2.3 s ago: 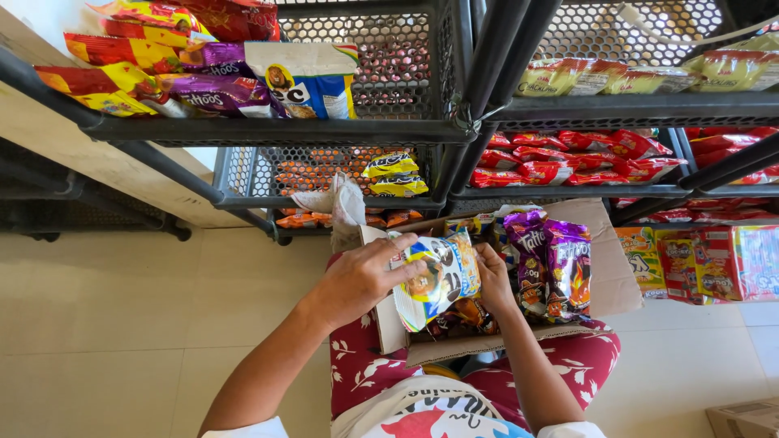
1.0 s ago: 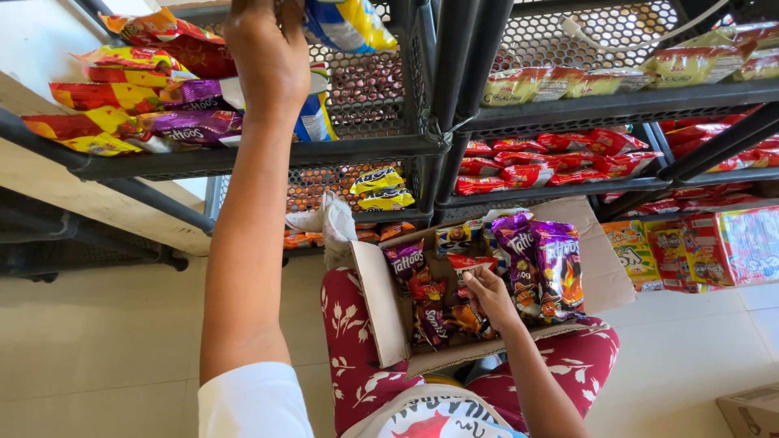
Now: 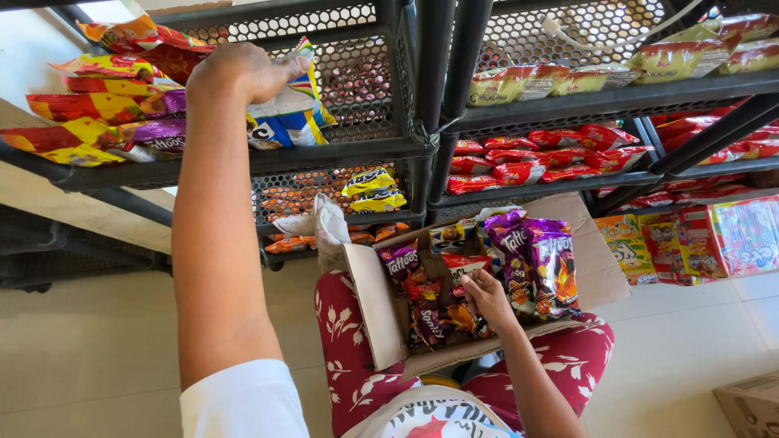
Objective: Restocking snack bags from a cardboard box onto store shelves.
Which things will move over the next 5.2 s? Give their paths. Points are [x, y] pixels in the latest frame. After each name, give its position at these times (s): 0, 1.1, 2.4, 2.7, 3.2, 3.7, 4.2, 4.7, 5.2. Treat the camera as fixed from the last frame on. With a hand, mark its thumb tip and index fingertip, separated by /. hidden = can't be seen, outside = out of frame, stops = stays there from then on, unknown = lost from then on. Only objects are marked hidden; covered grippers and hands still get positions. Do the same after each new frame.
blue, white and yellow Leo snack bag: [290, 89] [288, 70] stops
blue, white and yellow Leo snack bag: hidden hidden [508, 234] [505, 236] [509, 259] [444, 218] [452, 240] [440, 273] [455, 266]
purple Tattoos snack bag: [512, 257] [513, 248] [456, 249] stops
left hand: [305, 62]/[257, 64] [358, 120]/[362, 110] [428, 289]/[428, 274] [426, 288]/[426, 273] [465, 280]/[450, 235] [449, 238]/[437, 218] [399, 227]/[389, 200] [426, 228]/[405, 233] [398, 254]/[420, 228]
right hand: [464, 276]/[466, 285] [489, 271]/[489, 276] [491, 260]/[498, 237] [495, 263]/[493, 255] [523, 231]/[528, 225] [531, 226]/[527, 202] [491, 265]/[487, 246] [506, 248]/[490, 250] [510, 243]/[491, 247]

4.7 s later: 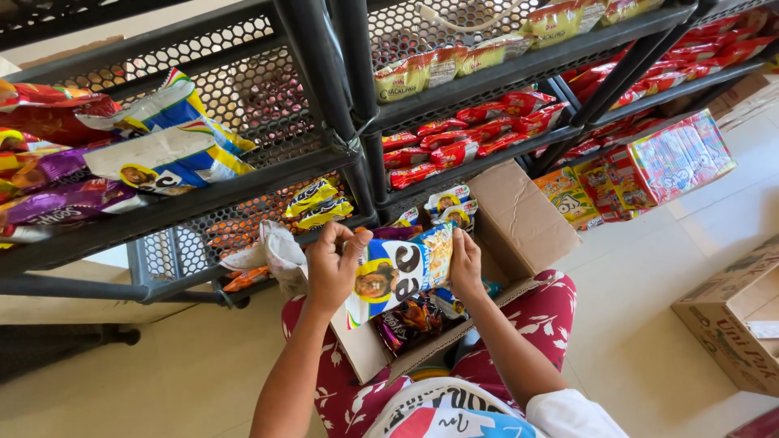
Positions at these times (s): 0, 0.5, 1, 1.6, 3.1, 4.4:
blue, white and yellow Leo snack bag: [398, 271] [409, 261] [415, 299] [416, 305] [230, 125] [177, 86]
left hand: [368, 233]/[350, 244] [345, 266]/[358, 237] [414, 334]/[436, 317] [401, 329]/[417, 303] [192, 163]/[194, 158] [141, 92]/[145, 67]
right hand: [458, 230]/[444, 236] [460, 225]/[444, 233] [432, 244]/[415, 256] [432, 251]/[419, 254] [442, 248]/[437, 264] [434, 252]/[430, 263]

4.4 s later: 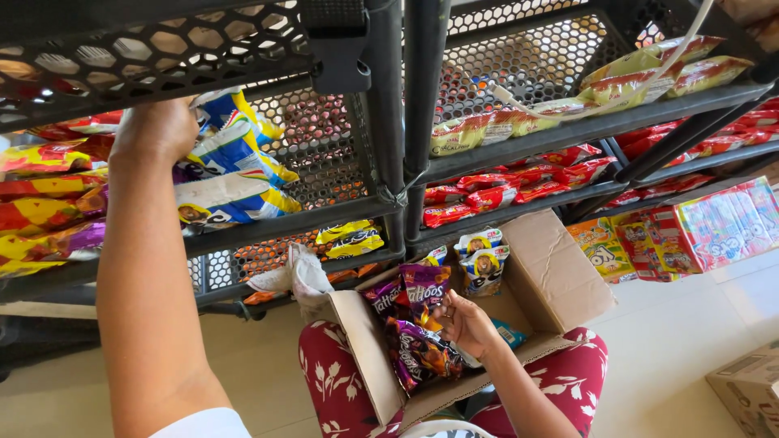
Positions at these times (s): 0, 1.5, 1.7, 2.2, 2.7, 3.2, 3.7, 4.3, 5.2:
blue, white and yellow Leo snack bag: [229, 112] [275, 124] stops
blue, white and yellow Leo snack bag: [478, 243] [478, 243] [478, 243] [468, 259] [486, 268] [476, 309] [388, 265] [428, 270] [411, 268]
blue, white and yellow Leo snack bag: [484, 270] [484, 270] [482, 267] [477, 276] [486, 304] [478, 359] [436, 307] [443, 301] [481, 302]
left hand: [193, 113]/[200, 89] [225, 207]/[202, 154] [230, 255]/[216, 224] [253, 286]/[249, 267] [436, 337]/[427, 267] [435, 367]/[438, 313] [402, 313]/[394, 268] [417, 309]/[393, 254] [404, 295]/[398, 271]
right hand: [455, 292]/[450, 304] [519, 244]/[516, 247] [480, 253]/[486, 242] [480, 270]/[472, 259] [483, 298]/[478, 277] [453, 313]/[457, 298] [453, 313]/[460, 272] [444, 357]/[433, 303] [459, 322]/[443, 298]

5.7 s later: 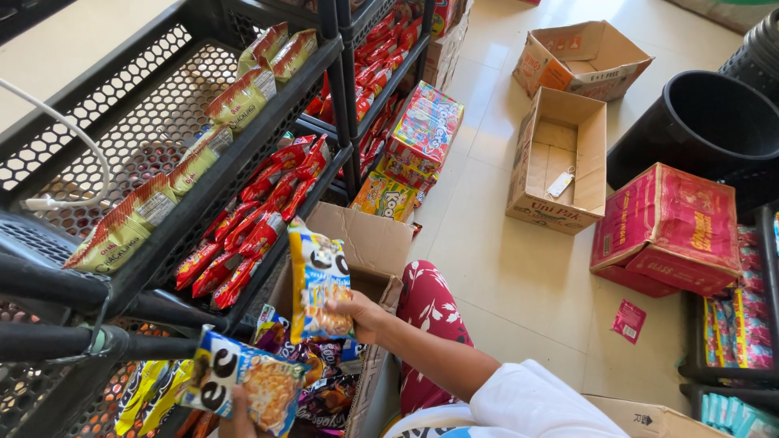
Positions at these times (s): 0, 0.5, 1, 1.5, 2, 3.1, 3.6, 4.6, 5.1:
blue, white and yellow Leo snack bag: [246, 382] [253, 373] [244, 351] [244, 338] [251, 370] hidden outside outside outside
blue, white and yellow Leo snack bag: [320, 283] [319, 308] [334, 302] [324, 288] [333, 281] [316, 343] [324, 344] [310, 343] [306, 422]
left hand: [237, 383]/[235, 366] [249, 373]/[246, 365] [264, 357]/[234, 351] [245, 355]/[220, 344] [210, 405]/[216, 385] outside outside outside outside/[233, 429]
right hand: [326, 307]/[314, 302] [333, 329]/[316, 319] [350, 326]/[327, 317] [341, 316]/[318, 307] [357, 307]/[332, 304] [340, 354]/[305, 368] [352, 356]/[321, 358] [331, 364]/[308, 352] [347, 394]/[293, 411]

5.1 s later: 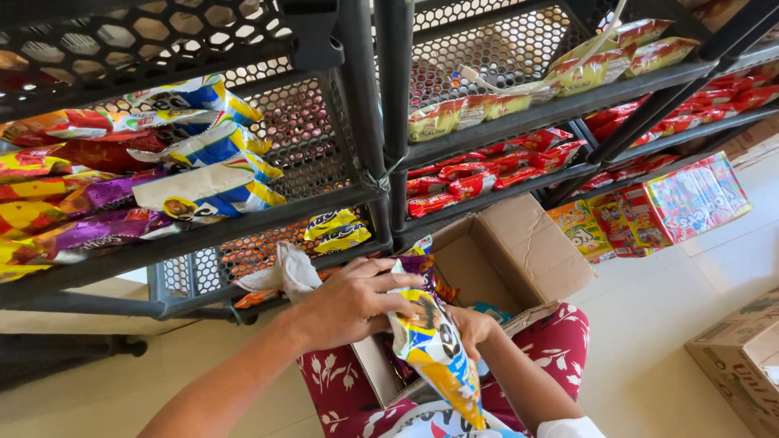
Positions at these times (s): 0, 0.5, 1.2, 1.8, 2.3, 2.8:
blue, white and yellow Leo snack bag: [436, 347] [434, 343] [253, 122] [232, 62] [219, 80] hidden
left hand: [382, 315]/[414, 304] [379, 337]/[401, 320] [183, 98]/[174, 81] [213, 33]/[211, 20] [217, 37]/[209, 16] [218, 41]/[207, 11]
right hand: [468, 359]/[409, 326] [473, 326]/[435, 331] [466, 308]/[428, 311] [465, 301]/[434, 301] [464, 300]/[434, 299] [469, 300]/[440, 297]

